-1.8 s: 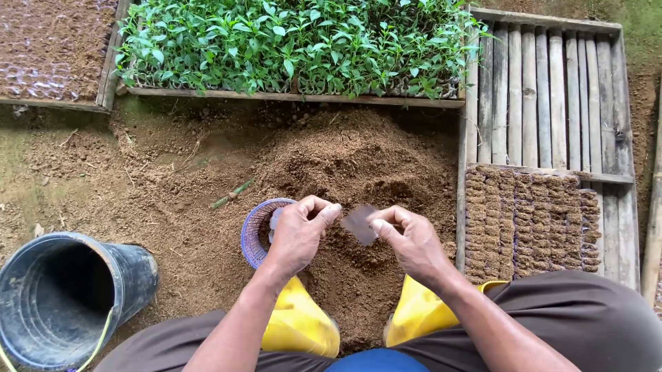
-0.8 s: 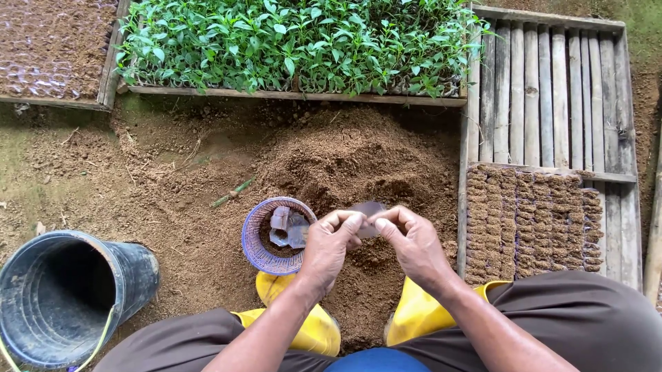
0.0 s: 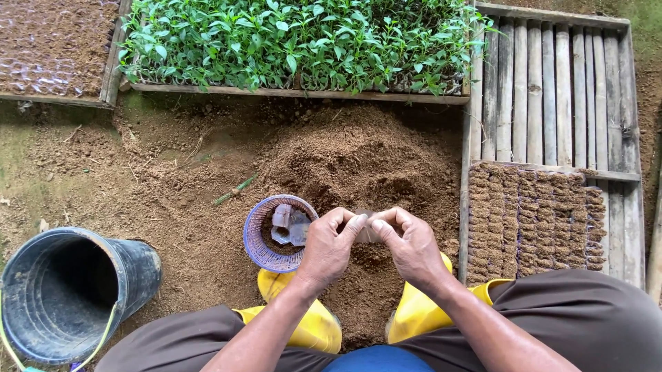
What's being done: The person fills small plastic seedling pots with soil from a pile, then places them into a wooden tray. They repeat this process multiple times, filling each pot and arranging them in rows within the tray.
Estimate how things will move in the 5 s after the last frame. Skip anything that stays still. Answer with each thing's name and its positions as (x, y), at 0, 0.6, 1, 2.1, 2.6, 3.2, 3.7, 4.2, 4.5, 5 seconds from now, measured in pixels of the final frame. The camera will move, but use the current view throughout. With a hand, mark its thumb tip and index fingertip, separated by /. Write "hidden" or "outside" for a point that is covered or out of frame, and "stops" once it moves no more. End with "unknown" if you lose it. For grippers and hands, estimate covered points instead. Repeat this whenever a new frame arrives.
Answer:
small clear plastic seedling bag: (367, 229) (368, 232) (368, 234) (373, 231) (370, 230) (371, 228) (369, 220) (378, 220) (374, 217) (371, 215)
left hand: (366, 214)/(366, 229) (365, 212)/(359, 234) (371, 214)/(366, 227) (368, 220)/(369, 220) (378, 222)/(372, 223) (363, 221)/(360, 227) (360, 222)/(354, 213) (355, 222)/(357, 217) (377, 229)/(371, 223) (374, 219)/(369, 214)
right hand: (370, 221)/(369, 223) (367, 220)/(365, 226) (368, 226)/(366, 233) (378, 215)/(371, 223) (375, 224)/(373, 219) (373, 224)/(380, 237) (398, 204)/(380, 208) (385, 214)/(386, 224) (383, 216)/(385, 225) (377, 220)/(375, 222)

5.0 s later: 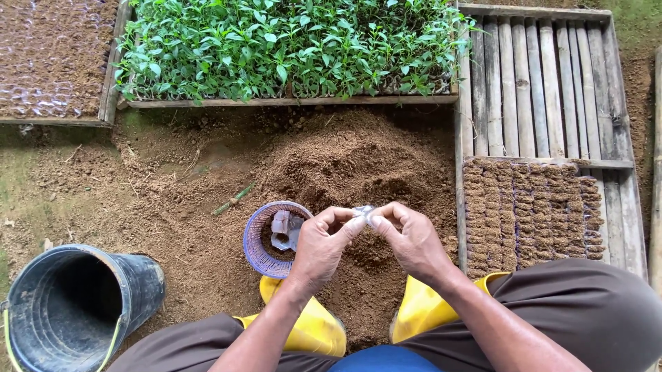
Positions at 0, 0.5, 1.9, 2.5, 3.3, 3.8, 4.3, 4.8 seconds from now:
small clear plastic seedling bag: (363, 215) (364, 225) (365, 218) (359, 220) (304, 191) (304, 181) (314, 174) (337, 195)
left hand: (366, 219)/(362, 214) (362, 212)/(365, 223) (356, 222)/(362, 205) (337, 218)/(351, 210) (301, 207)/(298, 186) (296, 199)/(297, 182) (310, 186)/(308, 169) (348, 213)/(344, 201)
right hand: (369, 220)/(368, 222) (373, 222)/(376, 228) (379, 232)/(380, 237) (373, 233)/(374, 234) (335, 210)/(326, 192) (319, 208)/(309, 200) (325, 211)/(327, 212) (368, 145)/(354, 157)

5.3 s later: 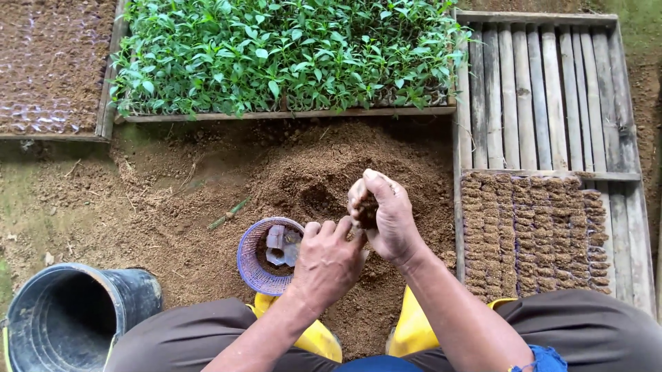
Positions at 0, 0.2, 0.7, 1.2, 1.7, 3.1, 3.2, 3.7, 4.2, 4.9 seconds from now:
small clear plastic seedling bag: (348, 230) (356, 236) (356, 231) (351, 216) (345, 208) (333, 217) (333, 217) (334, 213) (328, 211) (333, 222)
left hand: (367, 247)/(357, 237) (369, 248)/(355, 242) (366, 248)/(361, 233) (354, 238)/(357, 225) (332, 231)/(325, 192) (351, 230)/(351, 203) (349, 226)/(349, 202) (349, 223)/(345, 198) (344, 221)/(339, 197) (345, 231)/(341, 207)
right hand: (366, 170)/(361, 194) (364, 171)/(363, 203) (363, 183)/(369, 212) (365, 227)/(345, 198) (362, 213)/(346, 199) (377, 209)/(328, 213) (370, 209)/(329, 214) (354, 244)/(358, 229) (354, 241)/(355, 236) (376, 175)/(363, 191)

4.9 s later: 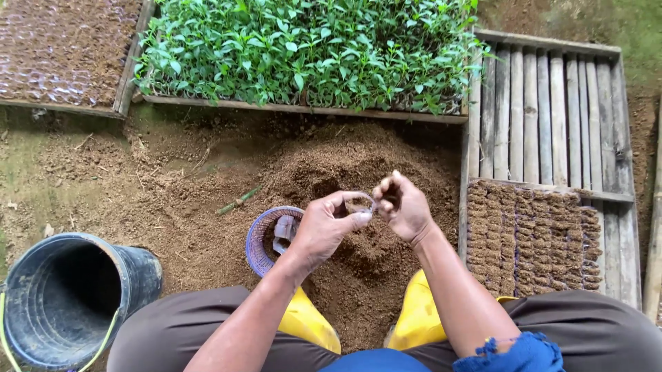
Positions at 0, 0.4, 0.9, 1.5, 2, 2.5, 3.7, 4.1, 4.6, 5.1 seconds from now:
small clear plastic seedling bag: (359, 207) (370, 224) (372, 221) (370, 213) (370, 211) (367, 212) (365, 207) (359, 199) stops
left hand: (372, 215)/(367, 194) (381, 239)/(378, 215) (388, 234)/(386, 219) (384, 226)/(380, 206) (382, 228)/(378, 200) (382, 228)/(374, 202) (385, 223)/(377, 199) (378, 210)/(372, 191) (378, 208)/(371, 190) (374, 206)/(367, 194)
right hand: (394, 171)/(382, 185) (413, 153)/(392, 179) (398, 165)/(377, 201) (382, 185)/(376, 178) (373, 246)/(374, 247) (418, 146)/(411, 168) (407, 169)/(366, 184) (389, 179)/(346, 183) (384, 185)/(345, 192) (388, 187)/(345, 193)

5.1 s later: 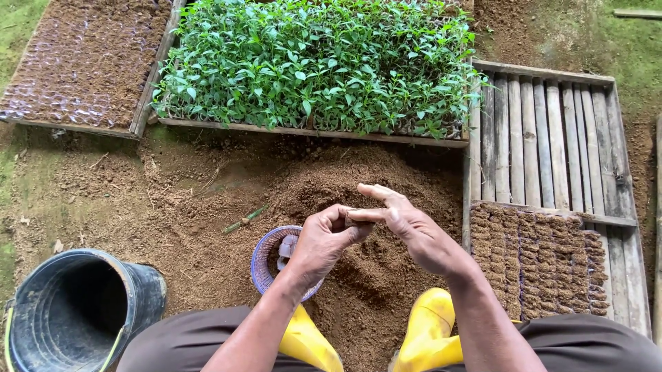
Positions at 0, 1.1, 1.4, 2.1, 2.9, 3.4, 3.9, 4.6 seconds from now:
small clear plastic seedling bag: (358, 222) (358, 215) (358, 219) (355, 217) (362, 226) (367, 232) (370, 234) (357, 240)
left hand: (376, 226)/(369, 214) (375, 230)/(364, 203) (373, 231)/(361, 201) (372, 229)/(363, 206) (377, 247)/(366, 204) (374, 248)/(369, 208) (374, 254)/(375, 214) (362, 261)/(366, 210)
right hand: (389, 208)/(348, 214) (376, 219)/(367, 214) (374, 219)/(365, 215) (375, 215)/(362, 196) (369, 238)/(363, 206) (369, 235)/(361, 227) (364, 242)/(363, 229) (372, 249)/(376, 245)

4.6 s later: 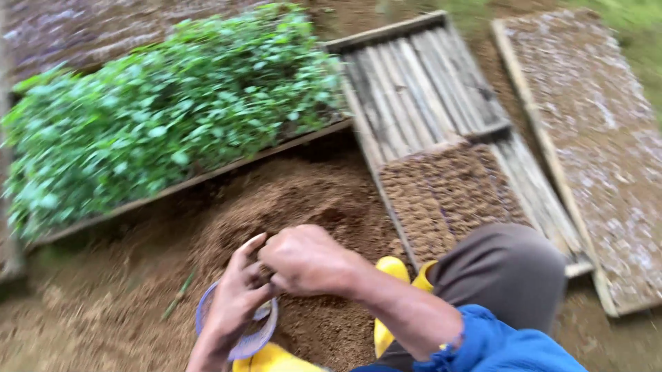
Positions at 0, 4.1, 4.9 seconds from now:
small clear plastic seedling bag: (265, 271) (473, 136) hidden
left hand: (280, 287)/(267, 236) (223, 261)/(228, 266) (223, 328)/(232, 332)
right hand: (276, 274)/(283, 266) (474, 137)/(472, 135) (370, 211)/(347, 187)

